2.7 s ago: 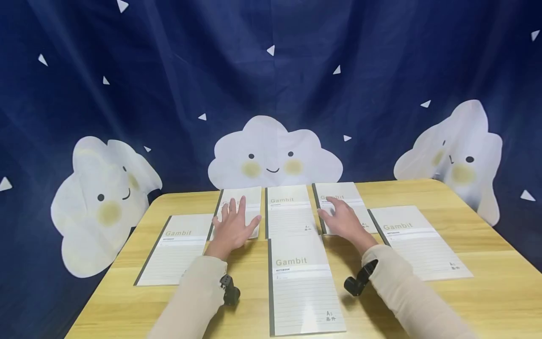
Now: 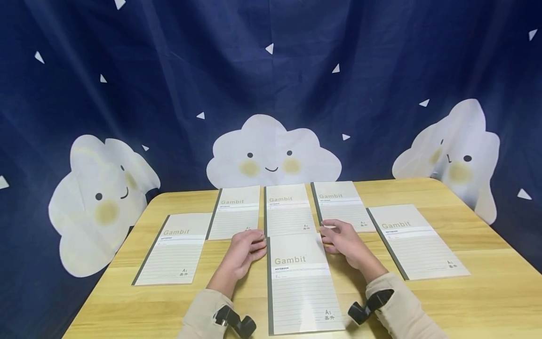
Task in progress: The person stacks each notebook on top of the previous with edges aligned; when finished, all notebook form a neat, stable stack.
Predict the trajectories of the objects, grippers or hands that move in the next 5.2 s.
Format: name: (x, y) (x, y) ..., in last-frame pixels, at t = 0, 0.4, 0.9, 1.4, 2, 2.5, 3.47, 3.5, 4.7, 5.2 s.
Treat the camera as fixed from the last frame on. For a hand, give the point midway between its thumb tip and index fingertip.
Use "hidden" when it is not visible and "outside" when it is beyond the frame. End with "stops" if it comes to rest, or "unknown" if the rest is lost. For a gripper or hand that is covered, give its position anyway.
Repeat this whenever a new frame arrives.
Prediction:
white Gambit notebook: (302, 282) (301, 281) (302, 280) (303, 279) (302, 275) (293, 270) (294, 253) (294, 253) (294, 232) (293, 230)
left hand: (261, 234) (263, 236) (265, 236) (269, 243) (268, 239) (264, 238) (262, 236) stops
right hand: (321, 226) (321, 226) (321, 227) (321, 228) (320, 229) (314, 241) (316, 238) (316, 238) (316, 231) (317, 229)

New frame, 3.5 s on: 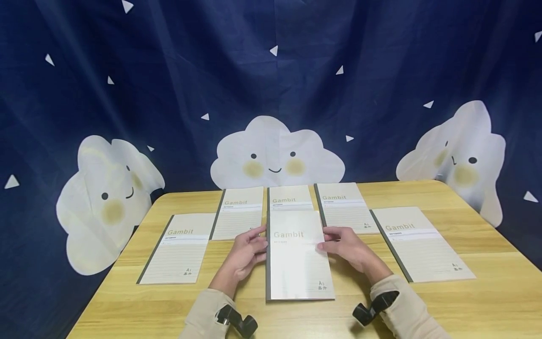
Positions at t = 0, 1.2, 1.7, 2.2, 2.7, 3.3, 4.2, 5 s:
white Gambit notebook: (297, 253) (297, 233) (296, 231) (297, 231) (298, 225) (295, 214) (292, 211) (291, 210)
left hand: (265, 237) (266, 233) (266, 233) (268, 234) (272, 236) (273, 217) (270, 214) (269, 215)
right hand: (319, 239) (319, 232) (320, 230) (319, 230) (320, 228) (315, 219) (311, 223) (308, 221)

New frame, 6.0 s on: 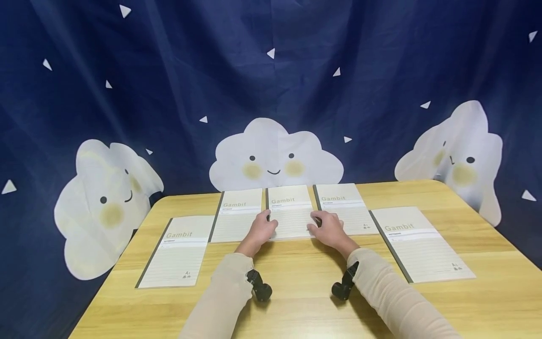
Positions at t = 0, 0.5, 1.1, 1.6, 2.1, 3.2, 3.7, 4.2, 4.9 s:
left hand: (271, 215) (270, 213) (296, 213) (334, 226) (368, 244) (399, 256) stops
right hand: (312, 226) (314, 218) (345, 217) (377, 216) (414, 222) unknown

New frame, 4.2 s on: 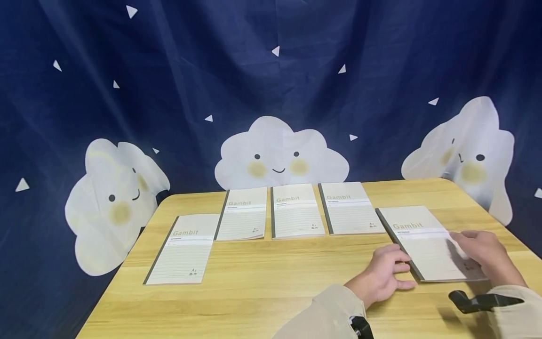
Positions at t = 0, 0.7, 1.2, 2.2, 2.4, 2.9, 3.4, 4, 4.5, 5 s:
white Gambit notebook: (425, 242) (424, 241) (423, 242) (419, 239) (413, 236) (394, 231) (376, 225) (339, 213) (318, 206) (304, 202)
left hand: (407, 254) (406, 254) (406, 254) (394, 252) (388, 249) (367, 243) (346, 238) (312, 228) (290, 221) (276, 217)

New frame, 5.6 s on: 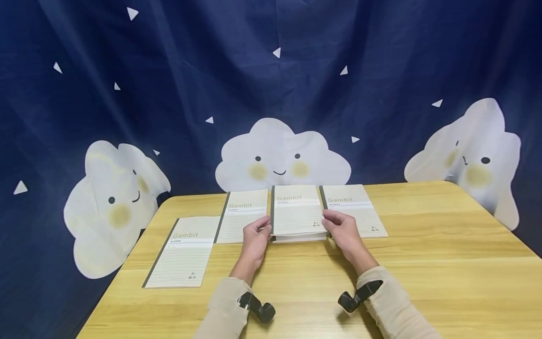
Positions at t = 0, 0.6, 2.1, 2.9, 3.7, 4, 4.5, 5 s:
left hand: (270, 222) (273, 226) (274, 230) (274, 231) (275, 230) (276, 228) (276, 222) (291, 216)
right hand: (323, 217) (319, 221) (317, 227) (317, 227) (318, 227) (319, 224) (336, 219) (356, 212)

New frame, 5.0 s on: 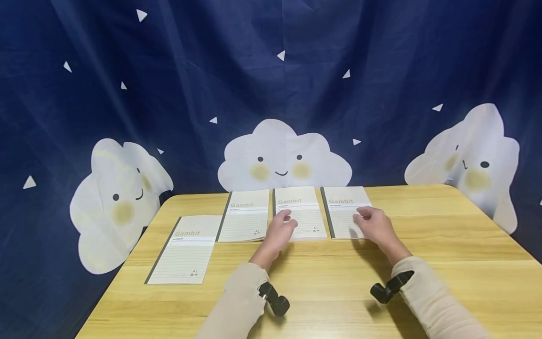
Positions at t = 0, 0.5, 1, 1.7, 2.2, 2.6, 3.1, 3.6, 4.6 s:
left hand: (292, 216) (317, 212) (337, 214) (342, 216) (335, 216) (335, 216) (337, 217) (334, 217) (328, 215)
right hand: (356, 213) (369, 213) (377, 214) (382, 217) (384, 220) (384, 221) (385, 220) (386, 216) (382, 211)

